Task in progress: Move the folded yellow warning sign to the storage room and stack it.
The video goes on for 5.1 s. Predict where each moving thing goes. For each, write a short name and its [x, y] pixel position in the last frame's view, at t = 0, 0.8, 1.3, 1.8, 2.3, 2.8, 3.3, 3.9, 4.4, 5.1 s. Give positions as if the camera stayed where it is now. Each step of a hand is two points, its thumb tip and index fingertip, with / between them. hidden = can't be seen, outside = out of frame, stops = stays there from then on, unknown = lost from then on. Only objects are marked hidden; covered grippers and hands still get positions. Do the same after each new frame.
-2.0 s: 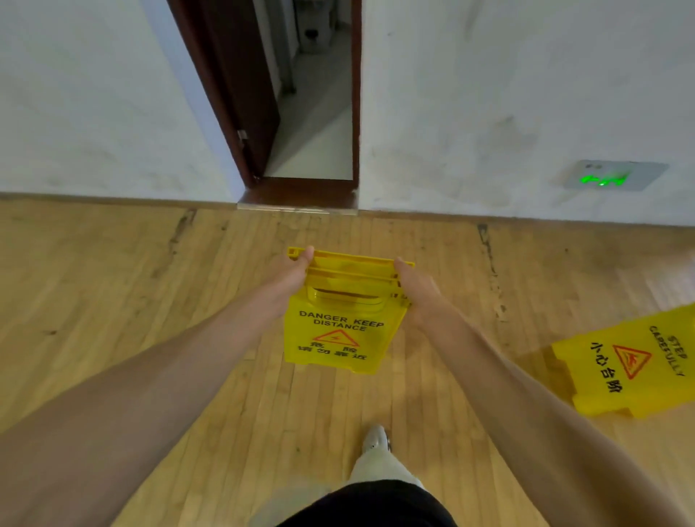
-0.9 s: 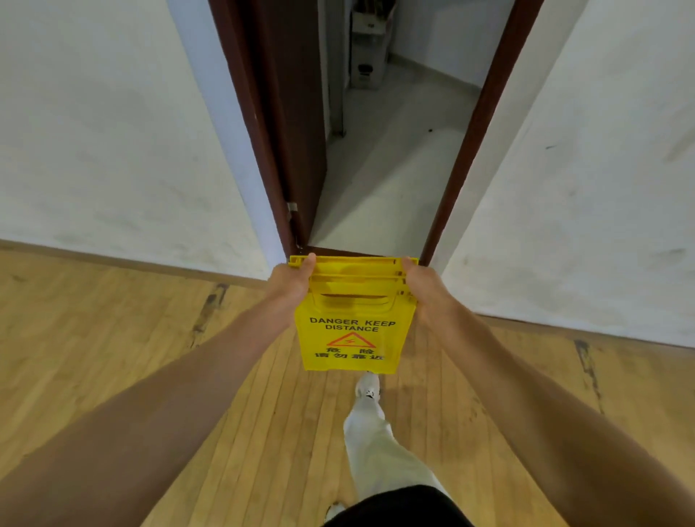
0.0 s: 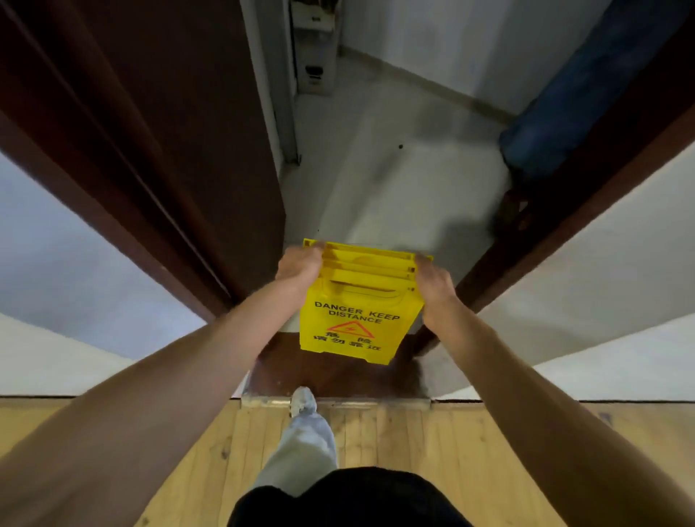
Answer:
bundle of folded yellow Danger Keep Distance signs: [357, 302] [394, 207] [436, 177] [480, 189] [503, 223] [498, 249] [472, 276] [464, 301] [468, 304] [482, 292]
left hand: [322, 234]/[307, 250] [400, 97]/[389, 112] [457, 62]/[442, 79] [515, 70]/[499, 85] [579, 110]/[563, 122] [588, 151]/[581, 162] [563, 207]/[555, 213] [552, 247]/[545, 254] [555, 257]/[549, 261] [567, 223]/[569, 237]
right hand: [412, 250]/[410, 265] [459, 113]/[453, 141] [500, 85]/[491, 113] [541, 91]/[527, 124] [565, 144]/[543, 169] [553, 161]/[537, 179] [524, 207]/[514, 218] [502, 245]/[498, 254] [517, 250]/[510, 262] [511, 222]/[503, 231]

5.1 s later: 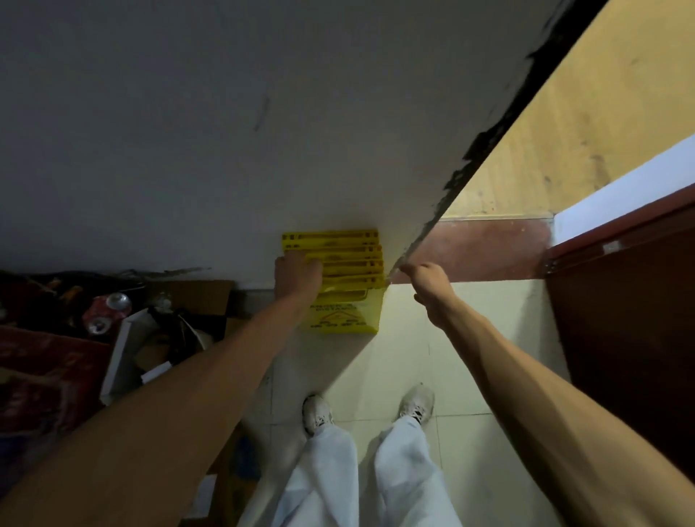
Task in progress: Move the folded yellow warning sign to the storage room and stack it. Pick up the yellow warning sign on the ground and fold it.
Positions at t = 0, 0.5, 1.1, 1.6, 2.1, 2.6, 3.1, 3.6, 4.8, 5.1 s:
bundle of folded yellow Danger Keep Distance signs: [341, 294] [364, 310] stops
yellow Step Carefully folding sign: hidden hidden hidden [113, 12] [113, 12] [113, 12] [113, 12] [113, 12] [121, 15] [144, 48]
left hand: [312, 260]/[303, 254] [617, 199]/[623, 211] outside outside outside outside outside outside outside outside
right hand: [398, 265]/[397, 270] [675, 223]/[670, 224] outside outside outside outside outside outside outside outside

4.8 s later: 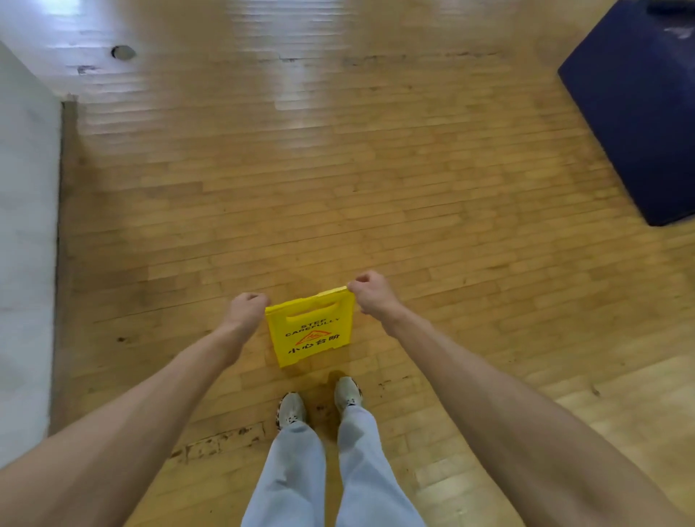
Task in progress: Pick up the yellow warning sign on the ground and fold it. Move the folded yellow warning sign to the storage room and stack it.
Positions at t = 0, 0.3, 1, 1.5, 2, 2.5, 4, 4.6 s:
yellow Step Carefully folding sign: [312, 325] [310, 329] [279, 319] [157, 416] outside outside hidden hidden
left hand: [268, 300]/[271, 302] [277, 302]/[254, 310] [233, 312]/[227, 325] outside unknown
right hand: [347, 282]/[352, 282] [347, 287]/[364, 288] [297, 275]/[316, 291] [89, 459]/[153, 420] unknown

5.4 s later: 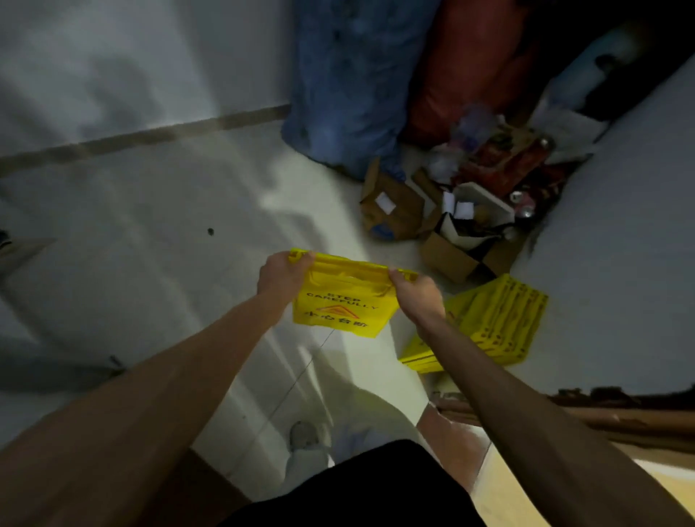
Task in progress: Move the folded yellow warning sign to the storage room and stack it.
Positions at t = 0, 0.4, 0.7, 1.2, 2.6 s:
yellow Step Carefully folding sign: [345, 294] [411, 242] [457, 223] [470, 251] [475, 294]
left hand: [316, 248]/[310, 262] [402, 195]/[391, 209] [455, 182]/[440, 195] [487, 220]/[475, 222] [498, 276]/[498, 276]
right hand: [395, 263]/[406, 284] [465, 231]/[462, 257] [501, 231]/[486, 256] [490, 274]/[471, 288] [482, 319]/[460, 319]

